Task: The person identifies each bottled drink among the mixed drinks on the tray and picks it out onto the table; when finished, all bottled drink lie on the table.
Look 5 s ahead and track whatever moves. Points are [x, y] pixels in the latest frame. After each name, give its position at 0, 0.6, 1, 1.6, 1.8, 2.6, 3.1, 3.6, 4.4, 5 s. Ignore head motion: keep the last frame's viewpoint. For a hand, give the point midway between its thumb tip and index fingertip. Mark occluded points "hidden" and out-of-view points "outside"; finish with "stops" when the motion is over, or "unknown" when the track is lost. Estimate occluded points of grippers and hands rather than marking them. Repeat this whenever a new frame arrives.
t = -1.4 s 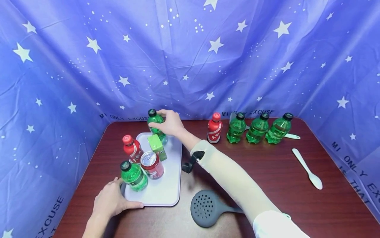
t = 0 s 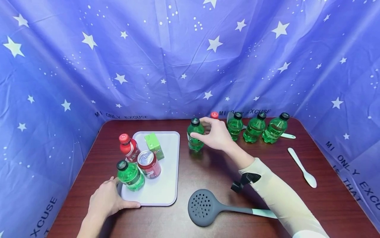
green soda bottle with black cap: [195, 136] [209, 144] [218, 144] [217, 145] stops
right hand: [196, 130] [211, 138] [220, 137] [220, 139] [219, 140] [217, 140] [217, 140] [211, 124] [154, 123] [130, 131]

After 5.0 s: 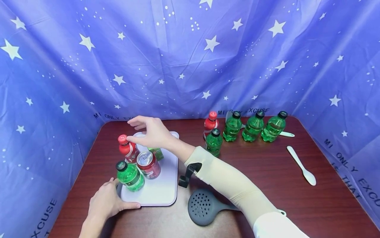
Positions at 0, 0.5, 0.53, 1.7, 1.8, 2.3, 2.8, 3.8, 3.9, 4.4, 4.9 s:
red bottle with red cap: [128, 149] [128, 149] [128, 149] [128, 150] [127, 151] [125, 137] [134, 124] [181, 107] [187, 104] [211, 102] [227, 105]
right hand: [128, 131] [121, 137] [121, 138] [124, 148] [124, 148] [121, 132] [130, 118] [179, 98] [186, 95] [211, 91] [230, 96]

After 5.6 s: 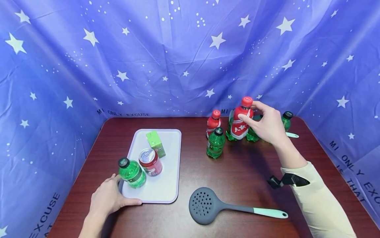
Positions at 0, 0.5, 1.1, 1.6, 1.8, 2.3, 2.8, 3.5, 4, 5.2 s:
red bottle with red cap: [242, 120] [243, 128] [242, 136] [241, 139] [240, 140] stops
right hand: [247, 110] [248, 121] [246, 129] [245, 133] [245, 133] [244, 135] [244, 135] [244, 136] [244, 136] [225, 114]

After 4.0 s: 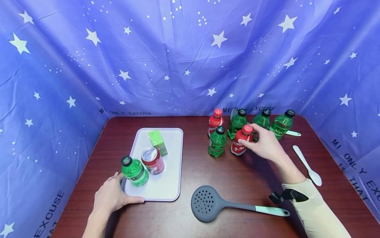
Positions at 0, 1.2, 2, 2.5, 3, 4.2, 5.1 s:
right hand: [246, 135] [227, 112] [173, 128] [152, 141] [142, 152] [129, 167] [126, 168]

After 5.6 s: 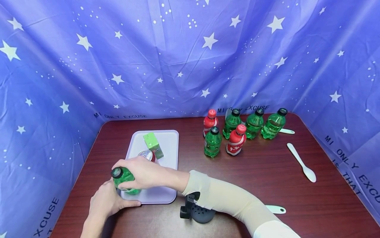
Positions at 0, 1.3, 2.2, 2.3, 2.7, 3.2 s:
green soda bottle with black cap: [126, 181] [154, 149] [239, 114] [250, 114] [273, 121] [273, 130]
right hand: [118, 180] [149, 145] [245, 106] [257, 104] [280, 114] [282, 125]

